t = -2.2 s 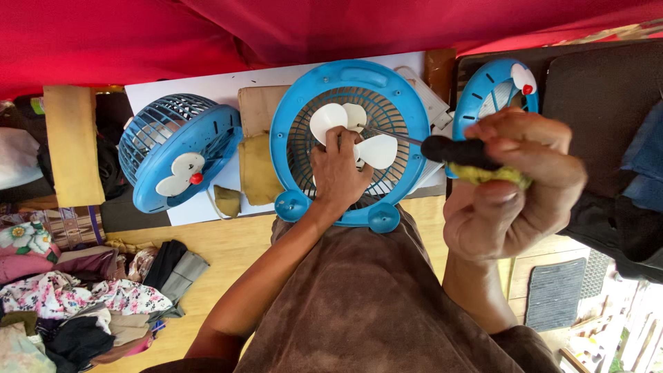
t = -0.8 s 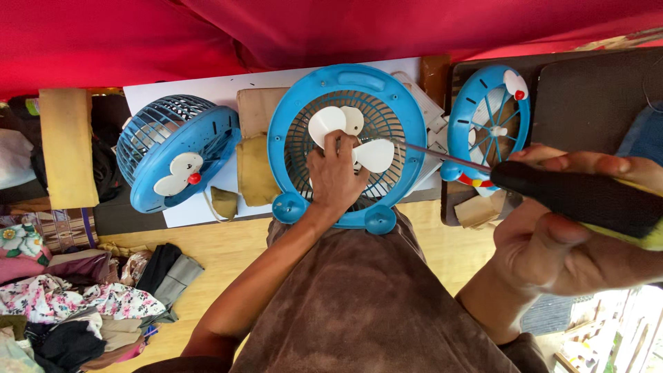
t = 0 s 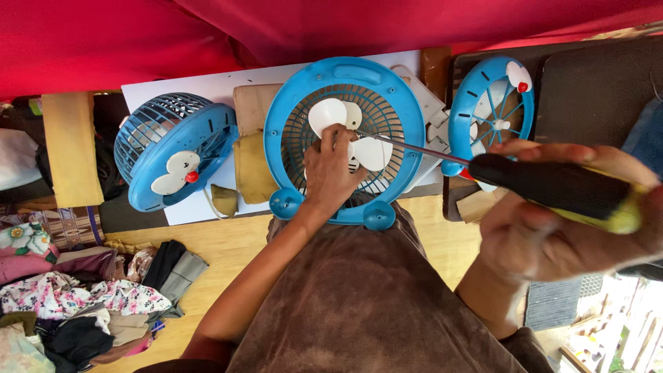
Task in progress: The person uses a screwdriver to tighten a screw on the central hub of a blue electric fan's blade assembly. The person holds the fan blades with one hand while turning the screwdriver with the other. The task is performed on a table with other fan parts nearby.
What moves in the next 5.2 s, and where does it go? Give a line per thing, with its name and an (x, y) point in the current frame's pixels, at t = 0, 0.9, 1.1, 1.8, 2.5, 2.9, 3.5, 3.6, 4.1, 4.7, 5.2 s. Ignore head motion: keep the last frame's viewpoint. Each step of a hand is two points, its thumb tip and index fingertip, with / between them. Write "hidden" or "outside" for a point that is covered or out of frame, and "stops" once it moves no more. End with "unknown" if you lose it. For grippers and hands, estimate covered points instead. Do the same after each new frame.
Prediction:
black and yellow screwdriver: (490, 169) (467, 165) (464, 161) (426, 143) (411, 140) (421, 130) (428, 136) (427, 135) (419, 122) (422, 140) (419, 157)
right hand: (523, 203)/(660, 215) (481, 204)/(575, 206) (481, 199)/(579, 198) (435, 190)/(491, 165) (454, 210)/(455, 179) (411, 175)/(488, 158) (423, 173)/(509, 167) (420, 169)/(506, 162) (409, 165)/(485, 138) (431, 201)/(508, 165) (453, 204)/(511, 180)

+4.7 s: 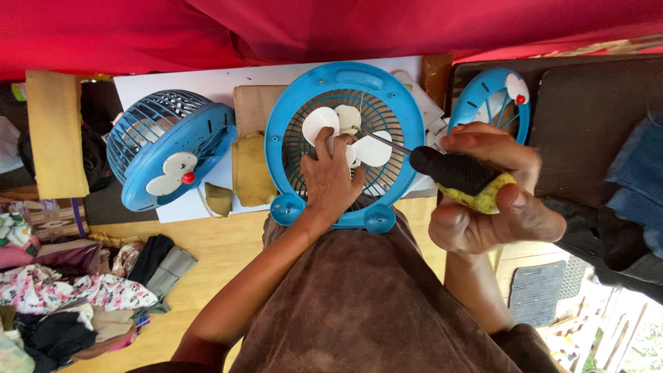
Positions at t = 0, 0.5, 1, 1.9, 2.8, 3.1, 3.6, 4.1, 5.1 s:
black and yellow screwdriver: (427, 161) (422, 176) (406, 181) (427, 167) (418, 153) (418, 150) (420, 143) (427, 140) (439, 146)
right hand: (434, 221)/(512, 192) (455, 226)/(513, 204) (435, 218)/(492, 208) (433, 227)/(496, 177) (464, 181)/(475, 146) (434, 190)/(472, 153) (423, 184)/(481, 145) (431, 189)/(500, 141) (501, 174)/(514, 135)

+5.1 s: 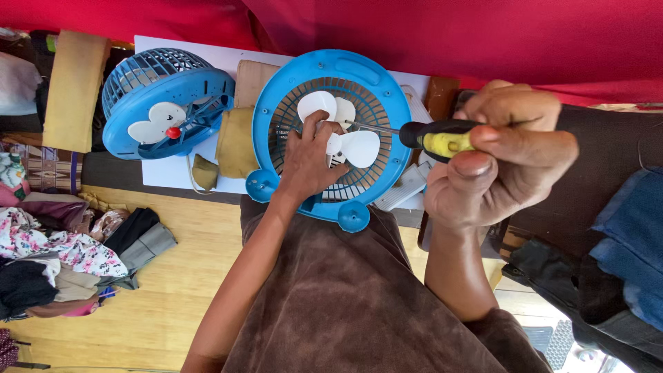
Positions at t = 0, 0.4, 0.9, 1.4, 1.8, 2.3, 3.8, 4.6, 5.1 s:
black and yellow screwdriver: (415, 135) (417, 129) (421, 127) (426, 148) (379, 132) (393, 112) (419, 136) (414, 126) (404, 120)
right hand: (473, 172)/(494, 136) (494, 143)/(472, 127) (508, 138)/(497, 111) (479, 168)/(444, 119) (416, 155)/(425, 103) (470, 97)/(448, 88) (618, 193)/(493, 177) (592, 176)/(485, 169) (569, 174)/(472, 164)

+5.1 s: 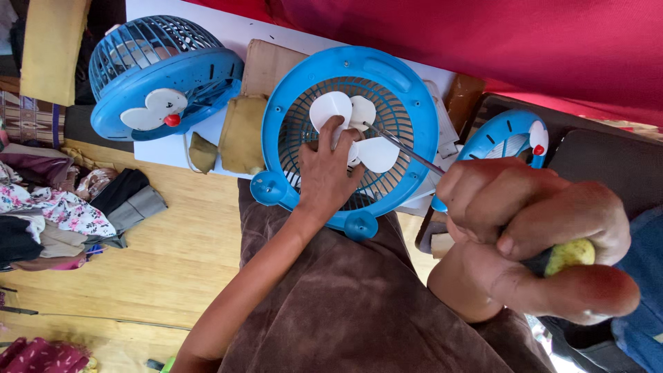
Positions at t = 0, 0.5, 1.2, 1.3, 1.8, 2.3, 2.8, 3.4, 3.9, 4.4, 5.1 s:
black and yellow screwdriver: (448, 176) (446, 175) (451, 174) (450, 169) (436, 153) (463, 160) (456, 158) (474, 159) (449, 165) (471, 151) (468, 168)
left hand: (359, 169)/(356, 135) (358, 170)/(356, 135) (359, 168)/(357, 133) (358, 169)/(356, 133) (358, 168)/(356, 134) (359, 168)/(357, 134) (360, 167)/(357, 134) (359, 164)/(358, 132) (359, 164)/(357, 132) (365, 179)/(358, 128) (423, 149)/(428, 145)
right hand: (642, 302)/(517, 242) (638, 314)/(508, 257) (640, 311)/(516, 254) (640, 301)/(515, 247) (565, 255)/(483, 228) (560, 261)/(552, 186) (578, 250)/(603, 154) (626, 259)/(533, 150) (557, 237)/(558, 170) (633, 174)/(541, 170) (609, 201)/(566, 139)

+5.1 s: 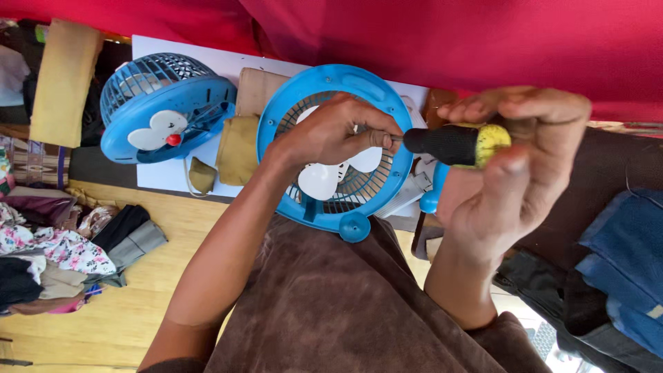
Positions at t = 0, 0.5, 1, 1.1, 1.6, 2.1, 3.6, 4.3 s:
black and yellow screwdriver: (421, 141) (417, 145) (423, 127) (416, 122) (415, 126) (420, 124) (418, 140) (414, 133)
left hand: (395, 146)/(399, 143) (393, 149)/(402, 142) (392, 140)/(393, 133) (391, 135)/(397, 129) (390, 137)/(394, 132) (388, 133)/(397, 125) (383, 142)/(394, 136) (380, 138)/(390, 130)
right hand: (520, 147)/(494, 112) (519, 133)/(467, 162) (482, 135)/(472, 105) (484, 103)/(470, 89) (480, 101)/(451, 139) (532, 118)/(470, 150) (502, 193)/(512, 186) (517, 138)/(458, 146)

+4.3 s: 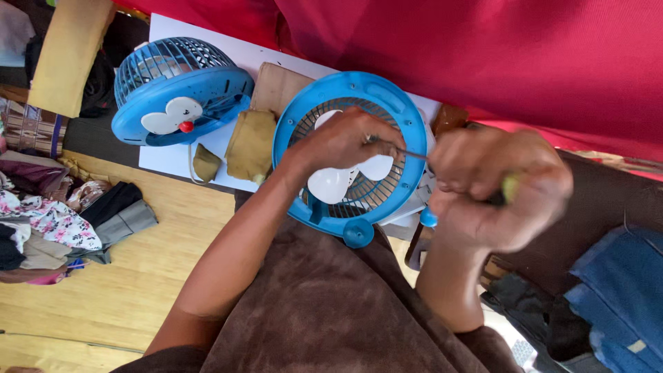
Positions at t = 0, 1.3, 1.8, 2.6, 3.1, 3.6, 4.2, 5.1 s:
black and yellow screwdriver: (439, 162) (445, 172) (445, 167) (452, 160) (446, 171) (463, 161) (445, 178) (422, 168)
left hand: (394, 155)/(404, 148) (387, 156)/(395, 149) (385, 151)/(392, 147) (382, 150)/(388, 146) (379, 154)/(385, 149) (379, 152)/(388, 145) (377, 153)/(383, 149) (383, 155)/(392, 150)
right hand: (540, 181)/(479, 179) (566, 254)/(526, 224) (607, 191)/(492, 191) outside/(521, 159) (529, 228)/(511, 221) (658, 238)/(526, 173) (528, 258)/(523, 223) (498, 226)/(485, 216)

